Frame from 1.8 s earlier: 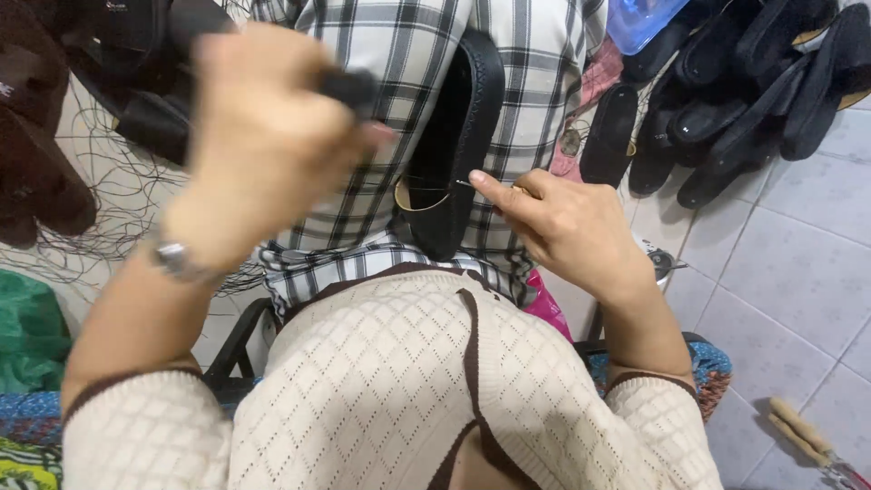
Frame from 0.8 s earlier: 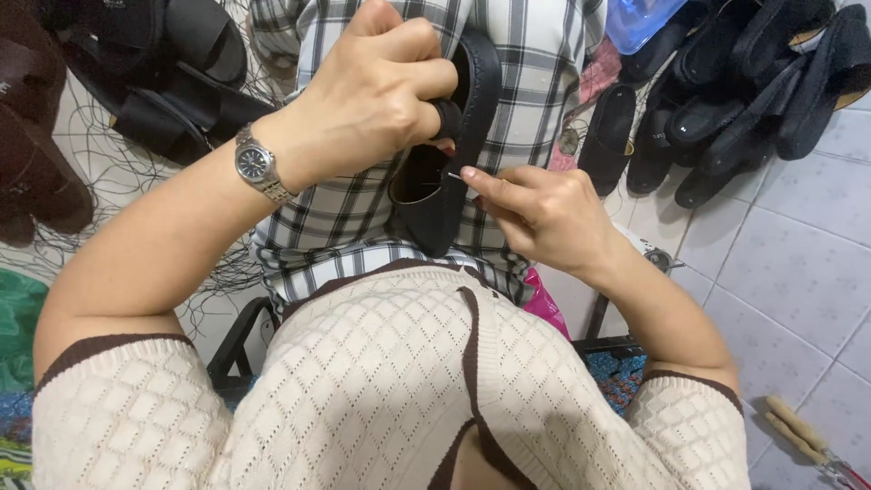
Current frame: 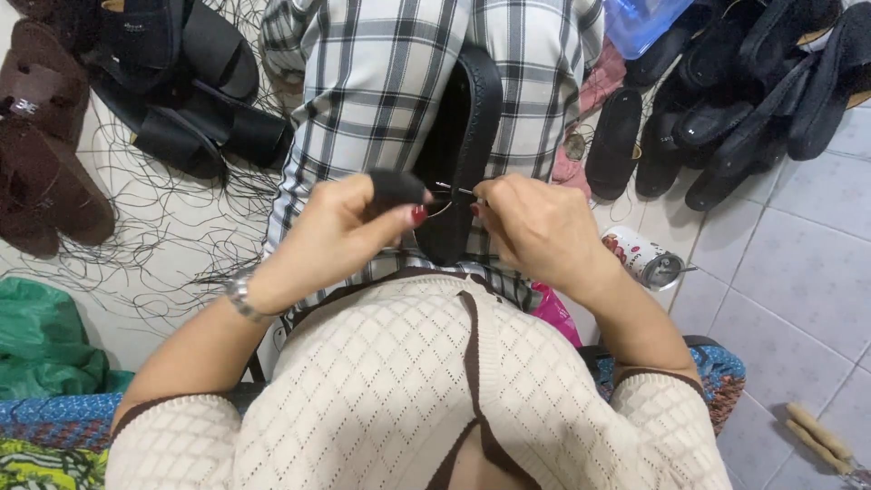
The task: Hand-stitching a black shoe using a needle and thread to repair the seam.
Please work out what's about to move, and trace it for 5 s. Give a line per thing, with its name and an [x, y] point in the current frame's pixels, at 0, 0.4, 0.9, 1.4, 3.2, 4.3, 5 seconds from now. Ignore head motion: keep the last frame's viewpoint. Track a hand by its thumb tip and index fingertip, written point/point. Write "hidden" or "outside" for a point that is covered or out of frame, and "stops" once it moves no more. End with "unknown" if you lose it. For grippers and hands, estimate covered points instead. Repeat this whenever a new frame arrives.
stitching awl with wooden handle: [482, 195] [561, 223] [572, 216] [530, 223] [717, 166] [512, 199] [526, 257]
black stitching thread: [438, 193] [501, 208] [502, 210] [468, 218] [532, 175] [460, 180] [459, 233]
left hand: [417, 221]/[428, 210] [425, 212]/[436, 182] [435, 194]/[434, 176] [444, 199]/[433, 149] [342, 196]/[363, 140] [444, 161]/[399, 178] [411, 232]/[434, 231]
right hand: [487, 206]/[482, 198] [555, 242]/[526, 204] [518, 225]/[523, 228] [479, 232]/[483, 231] [700, 143]/[710, 122] [469, 177]/[474, 186] [482, 254]/[478, 243]

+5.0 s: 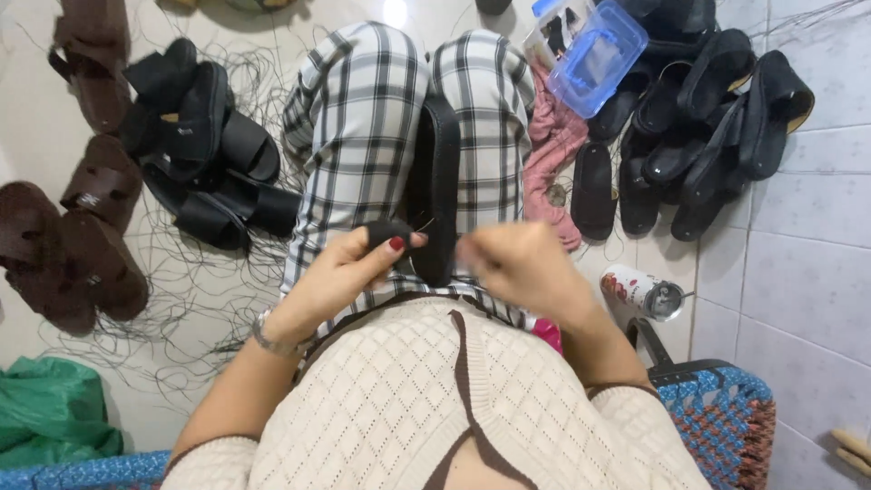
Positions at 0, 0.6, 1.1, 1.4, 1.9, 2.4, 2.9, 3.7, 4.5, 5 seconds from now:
stitching awl with wooden handle: [501, 259] [491, 210] [490, 204] [482, 210] [467, 206] [455, 205] [455, 207] [534, 204] [459, 221] [690, 148]
black stitching thread: [441, 242] [401, 223] [416, 207] [414, 211] [416, 207] [406, 216] [424, 211] [479, 214] [413, 204] [493, 177]
left hand: [399, 242]/[420, 243] [138, 160]/[109, 175] [439, 184]/[395, 167] [445, 160]/[398, 159] [445, 191]/[386, 184] [398, 234]/[397, 226] [410, 229]/[411, 214] [429, 209]/[423, 191] [407, 216]/[404, 187] [328, 190]/[321, 138]
right hand: [464, 260]/[459, 252] [483, 223]/[454, 197] [490, 221]/[450, 192] [491, 231]/[450, 192] [456, 216]/[442, 192] [468, 222]/[468, 218] [463, 213]/[448, 203] [499, 215]/[504, 221] [431, 207]/[421, 198] [685, 148]/[690, 122]

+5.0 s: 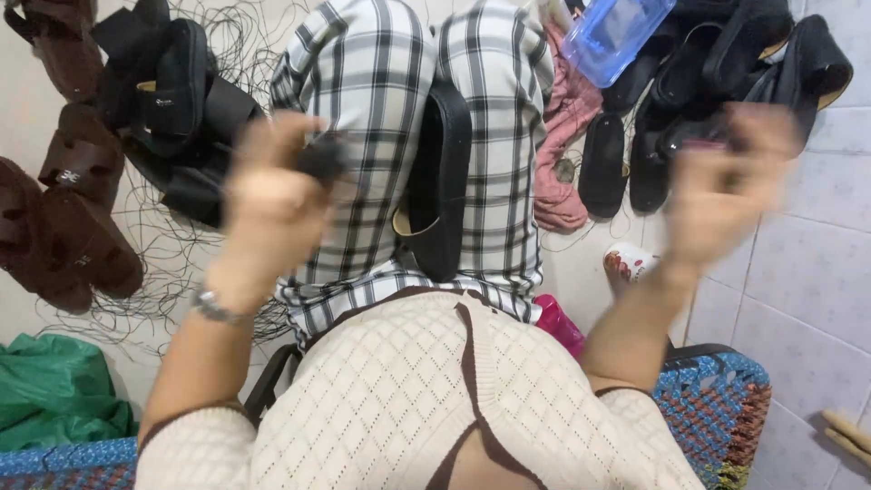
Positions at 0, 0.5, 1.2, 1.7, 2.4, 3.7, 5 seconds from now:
stitching awl with wooden handle: [728, 147] [489, 213] [509, 265] [501, 197] [474, 194] [505, 210] [733, 163]
black stitching thread: [510, 174] [445, 208] [394, 210] [418, 198] [421, 195] [456, 210] [508, 172]
left hand: [330, 183]/[322, 129] [423, 190]/[425, 215] [256, 199]/[287, 181] [386, 171]/[358, 180] [457, 157]/[389, 153] [431, 214]/[426, 148] [337, 175]/[331, 181]
right hand: [722, 146]/[732, 118] [459, 203]/[464, 212] [492, 273]/[460, 262] [493, 209]/[462, 186] [468, 206]/[450, 186] [467, 225]/[465, 223] [697, 153]/[705, 143]

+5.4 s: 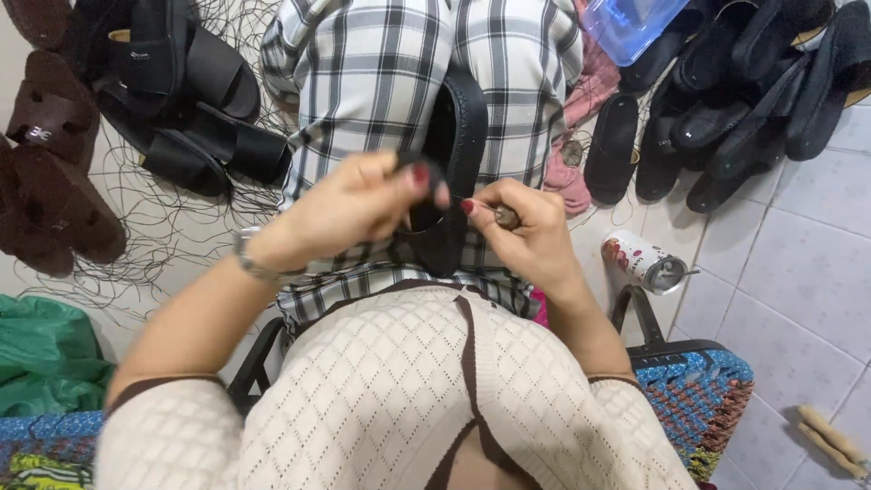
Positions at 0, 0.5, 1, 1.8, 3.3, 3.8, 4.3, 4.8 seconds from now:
stitching awl with wooden handle: [505, 216] [515, 252] [512, 201] [479, 191] [528, 226] [473, 248] [781, 179] [507, 206]
black stitching thread: [455, 201] [456, 220] [410, 189] [423, 186] [473, 221] [430, 222] [526, 180] [457, 178]
left hand: [425, 181]/[432, 205] [426, 164]/[442, 184] [134, 73]/[88, 92] [467, 165]/[399, 126] [448, 199]/[446, 165] [419, 243]/[433, 191] [328, 161]/[313, 129] [439, 168]/[408, 190]
right hand: [465, 209]/[468, 213] [464, 249]/[455, 250] [506, 214]/[474, 189] [469, 207]/[454, 183] [490, 228]/[494, 233] [447, 219]/[446, 225] [765, 172]/[755, 159] [468, 186]/[470, 202]

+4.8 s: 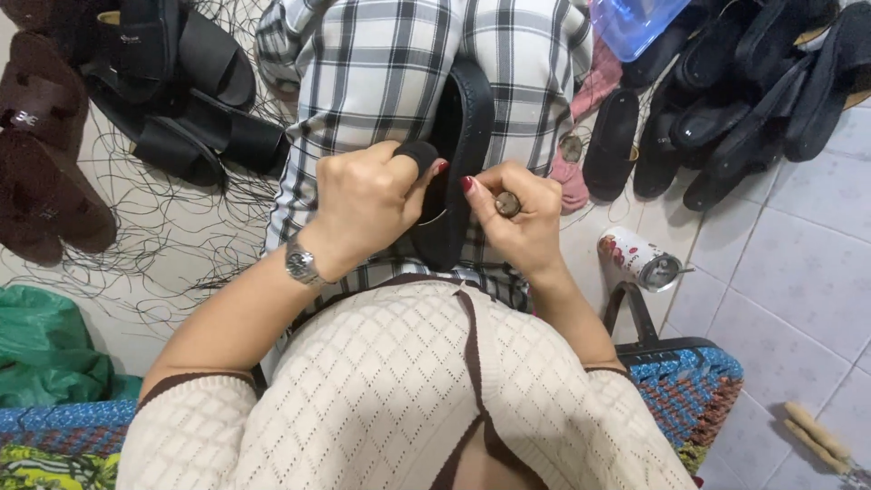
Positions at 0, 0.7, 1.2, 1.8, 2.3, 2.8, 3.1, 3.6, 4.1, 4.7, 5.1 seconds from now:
stitching awl with wooden handle: [506, 204] [519, 185] [522, 191] [489, 194] [481, 189] [537, 218] [537, 204] [480, 227] [804, 192] [513, 206] [534, 234]
black stitching thread: [456, 174] [417, 174] [429, 186] [439, 189] [435, 189] [481, 202] [481, 204] [440, 216] [526, 176] [461, 177] [410, 180]
left hand: [438, 164]/[406, 187] [138, 126]/[83, 123] [465, 150]/[409, 127] [456, 171]/[396, 151] [424, 218]/[434, 200] [440, 204]/[440, 139] [450, 202]/[442, 134] [427, 238]/[432, 217] [291, 159]/[284, 103] [442, 166]/[415, 182] [224, 78]/[218, 84]
right hand: [467, 183]/[469, 199] [512, 197]/[480, 171] [525, 197]/[476, 170] [484, 200]/[481, 177] [493, 199]/[485, 190] [500, 232]/[494, 200] [502, 223]/[504, 231] [456, 219]/[447, 210] [794, 189]/[789, 165] [472, 185]/[469, 192] [519, 244]/[487, 226]

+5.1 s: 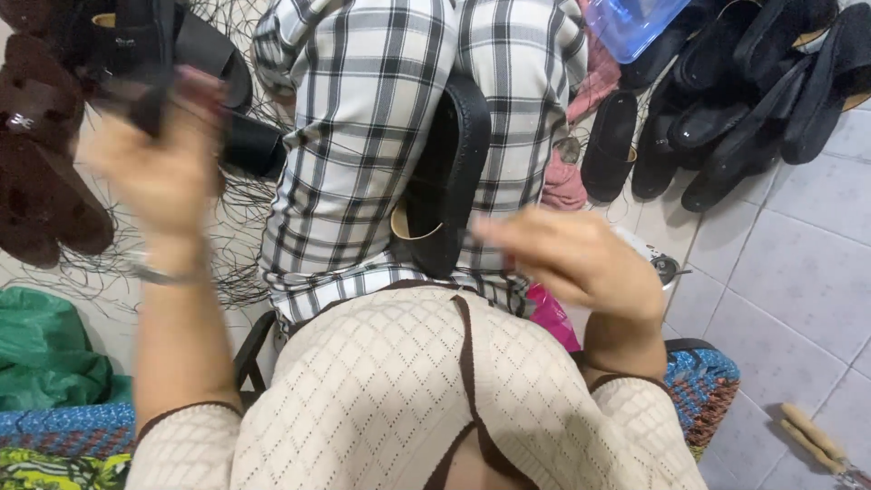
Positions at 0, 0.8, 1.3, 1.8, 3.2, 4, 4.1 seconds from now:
stitching awl with wooden handle: [524, 248] [501, 198] [478, 193] [543, 222] [786, 178] [484, 288] [477, 321]
black stitching thread: [401, 193] [422, 191] [424, 212] [485, 207] [516, 181] [448, 250] [437, 294]
left hand: [213, 91]/[207, 95] [464, 221]/[426, 146] [410, 253]/[418, 239] [423, 218]/[433, 192] [248, 110]/[239, 145] [455, 228]/[419, 228] [441, 209]/[414, 218]
right hand: [510, 257]/[477, 241] [510, 215]/[466, 177] [481, 208]/[486, 199] [553, 241]/[518, 208] [756, 155]/[803, 140] [444, 297]/[425, 286] [471, 321]/[429, 322]

